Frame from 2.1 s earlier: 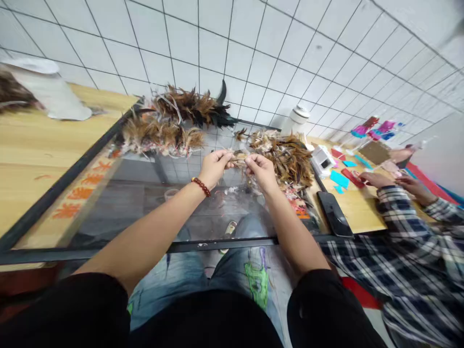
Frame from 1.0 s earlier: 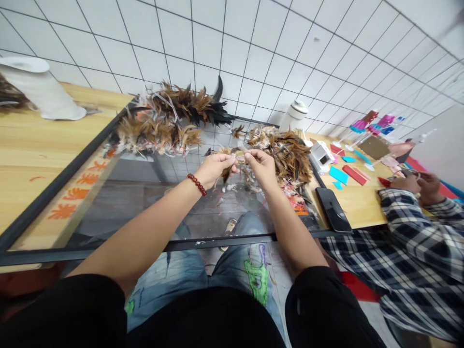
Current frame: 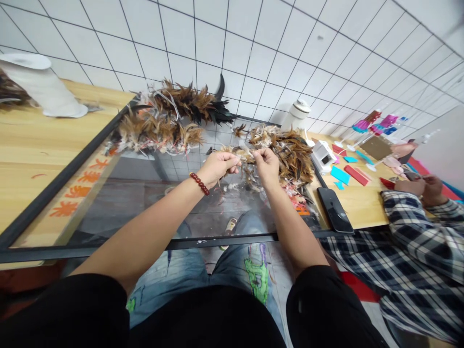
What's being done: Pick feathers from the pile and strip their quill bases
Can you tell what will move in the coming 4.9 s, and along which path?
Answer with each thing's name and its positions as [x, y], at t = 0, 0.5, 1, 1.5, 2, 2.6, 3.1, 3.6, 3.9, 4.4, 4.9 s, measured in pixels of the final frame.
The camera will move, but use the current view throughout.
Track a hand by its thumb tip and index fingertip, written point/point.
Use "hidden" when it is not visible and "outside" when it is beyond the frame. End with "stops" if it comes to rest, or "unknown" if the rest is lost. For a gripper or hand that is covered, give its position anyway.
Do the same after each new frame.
small bunch of brown feathers: [228, 169] [230, 174] [220, 163] [221, 165] [228, 169] [233, 164] [233, 166] [231, 173] [229, 172] [223, 164] [219, 162]
left hand: [242, 160]/[240, 166] [246, 163]/[241, 171] [226, 151]/[228, 154] [227, 153]/[228, 154] [231, 157]/[233, 156] [238, 155]/[238, 158] [240, 158]/[239, 160] [243, 161]/[241, 166] [243, 161]/[240, 165] [232, 153]/[232, 155] [226, 148]/[226, 150]
right hand: [252, 151]/[253, 157] [240, 156]/[241, 163] [248, 161]/[249, 163] [247, 155]/[249, 157] [239, 166]/[233, 167] [243, 155]/[242, 155] [246, 155]/[246, 156] [240, 158]/[241, 158] [247, 152]/[242, 150] [243, 158]/[244, 159] [238, 164]/[237, 165]

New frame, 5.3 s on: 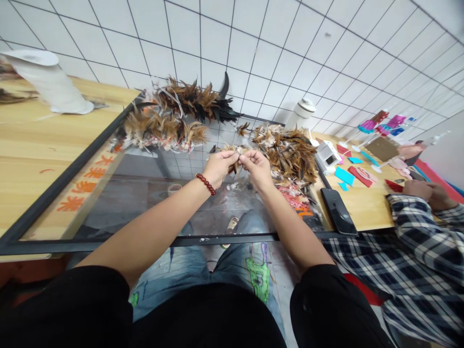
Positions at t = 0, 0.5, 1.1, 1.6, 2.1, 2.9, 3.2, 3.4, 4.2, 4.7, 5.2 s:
small bunch of brown feathers: [235, 165] [231, 160] [221, 153] [210, 145] [225, 162] [229, 162] [232, 166] [232, 165] [234, 171] [227, 163] [225, 158]
left hand: [243, 154]/[241, 156] [233, 145]/[232, 150] [221, 141]/[223, 144] [213, 137]/[216, 139] [235, 156]/[234, 160] [235, 154]/[235, 158] [243, 158]/[241, 164] [245, 160]/[241, 166] [248, 164]/[243, 169] [238, 148]/[237, 154] [229, 146]/[232, 150]
right hand: [240, 155]/[244, 157] [237, 159]/[240, 161] [240, 162]/[239, 166] [238, 171]/[233, 170] [251, 161]/[248, 158] [246, 159]/[243, 163] [246, 156]/[242, 159] [245, 157]/[241, 159] [244, 156]/[244, 160] [249, 161]/[249, 162] [255, 188]/[257, 189]

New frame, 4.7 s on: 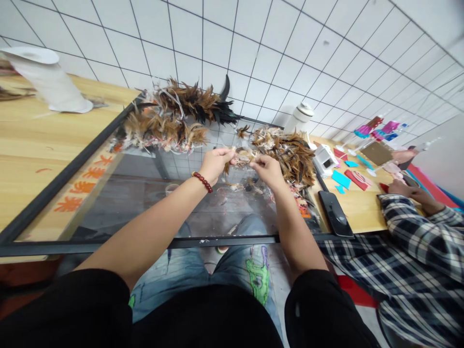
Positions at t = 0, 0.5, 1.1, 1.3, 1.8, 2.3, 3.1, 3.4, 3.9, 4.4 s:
small bunch of brown feathers: [228, 164] [226, 160] [235, 171] [233, 170] [234, 166] [235, 169] [222, 160] [222, 159] [221, 158] [226, 162]
left hand: [239, 151]/[237, 156] [230, 148]/[233, 152] [239, 159]/[242, 160] [240, 156]/[241, 158] [243, 156]/[240, 160] [242, 158]/[242, 161] [222, 143]/[224, 148] [221, 145]/[224, 148] [223, 143]/[224, 148] [230, 150]/[231, 153]
right hand: [249, 163]/[249, 164] [254, 189]/[256, 191] [244, 163]/[241, 164] [238, 170]/[235, 169] [246, 156]/[243, 158] [251, 156]/[247, 154] [240, 167]/[241, 166] [247, 162]/[247, 171] [239, 180]/[240, 176] [251, 156]/[254, 161]

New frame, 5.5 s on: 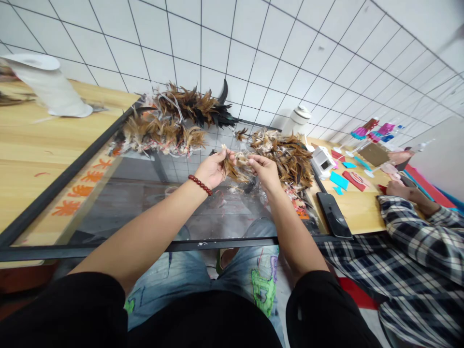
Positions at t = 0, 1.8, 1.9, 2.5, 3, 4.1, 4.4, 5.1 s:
small bunch of brown feathers: [230, 166] [221, 158] [220, 156] [229, 164] [236, 171] [229, 162] [226, 159] [232, 168]
left hand: [227, 152]/[229, 152] [228, 151]/[227, 153] [226, 147]/[228, 150] [238, 151]/[240, 157] [247, 164]/[244, 173] [225, 145]/[224, 148] [223, 139]/[222, 145] [236, 155]/[236, 159]
right hand: [247, 159]/[246, 156] [258, 154]/[258, 157] [258, 155]/[258, 156] [249, 161]/[249, 162] [244, 161]/[244, 161] [239, 166]/[237, 163] [237, 167]/[233, 168] [247, 161]/[244, 162]

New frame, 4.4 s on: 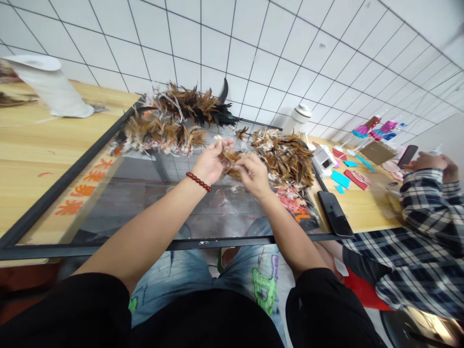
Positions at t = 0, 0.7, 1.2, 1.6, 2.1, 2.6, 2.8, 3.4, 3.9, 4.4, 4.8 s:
small bunch of brown feathers: [228, 159] [233, 168] [233, 165] [234, 167] [234, 171] [207, 147] [214, 151] [231, 165] [229, 163] [225, 162] [232, 172]
left hand: [224, 138]/[224, 144] [237, 154]/[237, 158] [241, 151]/[239, 158] [241, 156]/[240, 163] [247, 164]/[244, 169] [210, 135]/[213, 139] [218, 140]/[220, 146] [235, 159]/[237, 164] [236, 155]/[235, 161] [232, 154]/[233, 159] [243, 165]/[241, 170]
right hand: [239, 166]/[234, 167] [248, 161]/[245, 161] [250, 154]/[249, 153] [244, 161]/[243, 163] [250, 155]/[245, 154] [233, 173]/[226, 165] [230, 173]/[226, 172] [245, 162]/[241, 158] [244, 160]/[244, 161] [243, 162]/[241, 166] [250, 159]/[246, 161]

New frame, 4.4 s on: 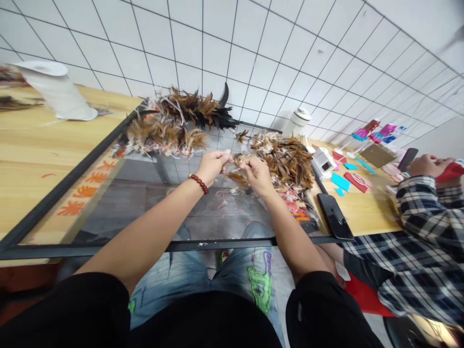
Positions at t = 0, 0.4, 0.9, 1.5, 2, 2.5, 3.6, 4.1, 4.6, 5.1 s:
small bunch of brown feathers: [224, 164] [231, 174] [221, 159] [220, 157] [234, 169] [235, 169] [226, 160] [235, 176] [233, 181] [216, 160]
tan feather with white fluff: hidden hidden [235, 178] [237, 179] [244, 168] [244, 162] [242, 173] [236, 177] [233, 182] hidden
left hand: [231, 156]/[232, 161] [242, 167]/[240, 171] [227, 149]/[228, 155] [225, 149]/[227, 154] [240, 165]/[240, 173] [241, 162]/[242, 167] [237, 153]/[235, 159] [245, 166]/[242, 172] [250, 169]/[245, 174] [219, 144]/[219, 151]
right hand: [242, 164]/[240, 168] [249, 161]/[245, 163] [247, 170]/[245, 171] [247, 186]/[248, 185] [248, 165]/[246, 159] [254, 155]/[252, 156] [250, 158]/[250, 161] [243, 161]/[242, 163] [244, 160]/[240, 164] [245, 184]/[243, 183]

